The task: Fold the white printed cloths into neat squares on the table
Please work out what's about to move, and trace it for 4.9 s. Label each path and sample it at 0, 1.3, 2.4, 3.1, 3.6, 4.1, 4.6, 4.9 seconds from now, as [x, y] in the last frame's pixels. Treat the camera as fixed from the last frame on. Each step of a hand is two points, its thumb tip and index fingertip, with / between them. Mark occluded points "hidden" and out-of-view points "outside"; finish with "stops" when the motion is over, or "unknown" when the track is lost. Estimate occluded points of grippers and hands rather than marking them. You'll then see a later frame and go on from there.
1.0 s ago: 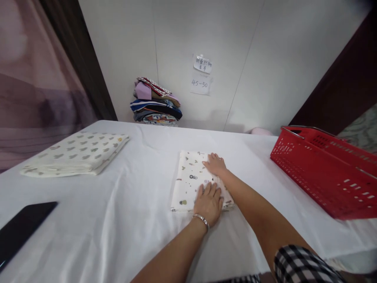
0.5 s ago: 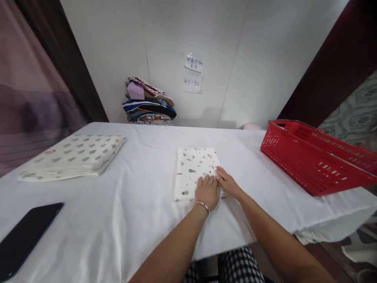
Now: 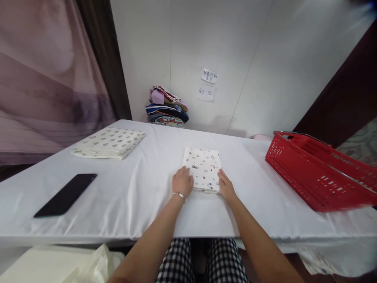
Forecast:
left hand: [191, 177]/[190, 171] [184, 194]/[184, 182] [182, 192]/[184, 188] [182, 194]/[185, 189] [185, 196]/[190, 185] [201, 194]/[201, 186] [197, 193]/[203, 187] [185, 187]/[194, 184]
right hand: [218, 178]/[216, 173] [220, 195]/[215, 184] [219, 195]/[214, 185] [219, 195]/[214, 184] [219, 195]/[214, 184] [221, 191]/[216, 182] [215, 176]/[213, 169] [216, 183]/[211, 181]

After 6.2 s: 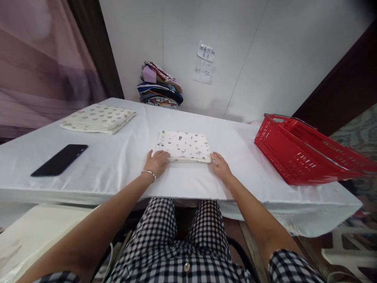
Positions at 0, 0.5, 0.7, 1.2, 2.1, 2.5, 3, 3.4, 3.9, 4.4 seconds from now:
left hand: [168, 162]/[171, 156] [168, 161]/[171, 156] [169, 161]/[171, 157] [172, 162]/[173, 156] [189, 158]/[190, 155] [191, 156]/[190, 158] [192, 158]/[192, 158] [193, 157]/[192, 158] [192, 157]/[193, 157] [190, 160]/[194, 159]
right hand: [213, 165]/[210, 155] [210, 160]/[204, 155] [211, 154]/[205, 151] [210, 161]/[205, 156] [208, 159]/[204, 156] [208, 157]/[204, 157] [208, 160]/[205, 158] [209, 160]/[206, 158] [211, 153]/[207, 153] [211, 159]/[206, 157]

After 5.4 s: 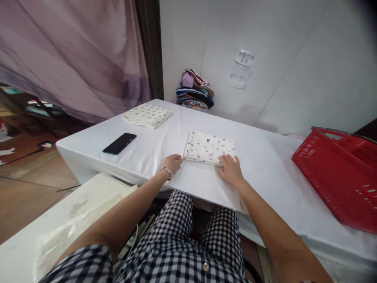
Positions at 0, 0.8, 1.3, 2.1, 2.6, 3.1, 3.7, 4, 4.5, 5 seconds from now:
folded white cloth with small colorful prints: [210, 149] [212, 149] [212, 149] [212, 148] [212, 148] [211, 149] [211, 149] [210, 148] [209, 155] [208, 157]
left hand: [182, 159]/[182, 158] [188, 154]/[186, 151] [186, 154]/[185, 152] [187, 158]/[186, 160] [190, 157]/[189, 159] [188, 154]/[188, 157] [189, 153]/[187, 155] [187, 155]/[185, 155] [184, 160]/[182, 162] [202, 161]/[200, 152]
right hand: [220, 167]/[219, 158] [195, 152]/[193, 153] [192, 160]/[190, 154] [194, 154]/[194, 156] [194, 154]/[194, 156] [192, 157]/[191, 153] [196, 160]/[195, 155] [231, 168]/[229, 164] [234, 172]/[232, 167] [215, 166]/[215, 157]

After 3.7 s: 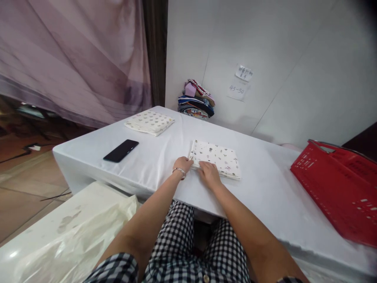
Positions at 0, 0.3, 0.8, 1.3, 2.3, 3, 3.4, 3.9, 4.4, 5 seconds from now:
folded white cloth with small colorful prints: [214, 158] [213, 158] [212, 165] [211, 167] [211, 167] [211, 167] [211, 167] [212, 167] [222, 164] [222, 164]
left hand: [193, 162]/[190, 164] [191, 164]/[188, 164] [188, 170]/[186, 171] [207, 171]/[204, 161] [204, 163]/[199, 154] [204, 163]/[199, 155] [204, 163]/[199, 155] [190, 157]/[187, 156] [205, 168]/[200, 167] [195, 154]/[195, 147]
right hand: [200, 169]/[198, 164] [235, 179]/[232, 174] [238, 183]/[235, 177] [219, 176]/[219, 167] [223, 163]/[227, 158] unknown

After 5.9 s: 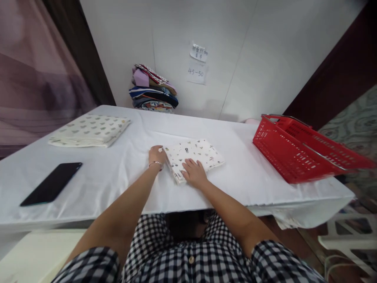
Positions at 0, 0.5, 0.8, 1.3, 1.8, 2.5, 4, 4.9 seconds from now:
folded white cloth with small colorful prints: [193, 158] [193, 157] [192, 157] [192, 157] [196, 159] [211, 165] [187, 166] [189, 164]
left hand: [164, 150]/[164, 147] [185, 164]/[184, 158] [185, 165]/[184, 158] [194, 183]/[193, 168] [191, 182]/[193, 170] [179, 176]/[188, 160] [169, 148]/[166, 149] [182, 158]/[177, 149]
right hand: [183, 172]/[182, 165] [191, 169]/[188, 165] [223, 157]/[220, 157] [219, 160]/[218, 158] [221, 154]/[221, 150] [240, 155]/[236, 151] [187, 161]/[189, 153] [182, 159]/[183, 151]

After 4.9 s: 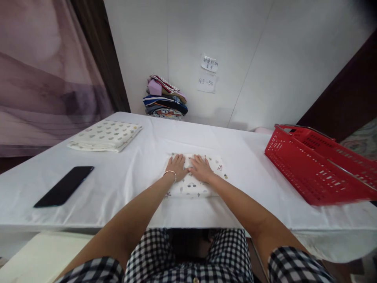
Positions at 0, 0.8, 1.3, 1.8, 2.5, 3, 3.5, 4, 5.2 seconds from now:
folded white cloth with small colorful prints: [196, 175] [196, 175] [196, 175] [196, 175] [196, 175] [196, 175] [197, 174] [199, 179] [205, 175]
left hand: [189, 167]/[185, 157] [190, 166]/[184, 156] [190, 166]/[184, 156] [190, 166]/[184, 156] [193, 189]/[191, 175] [192, 190]/[189, 175] [173, 174]/[167, 168] [182, 182]/[175, 173] [180, 166]/[178, 168]
right hand: [189, 168]/[190, 159] [200, 173]/[202, 163] [215, 174]/[218, 166] [210, 190]/[211, 179] [217, 187]/[217, 178] [221, 187]/[219, 179] unknown

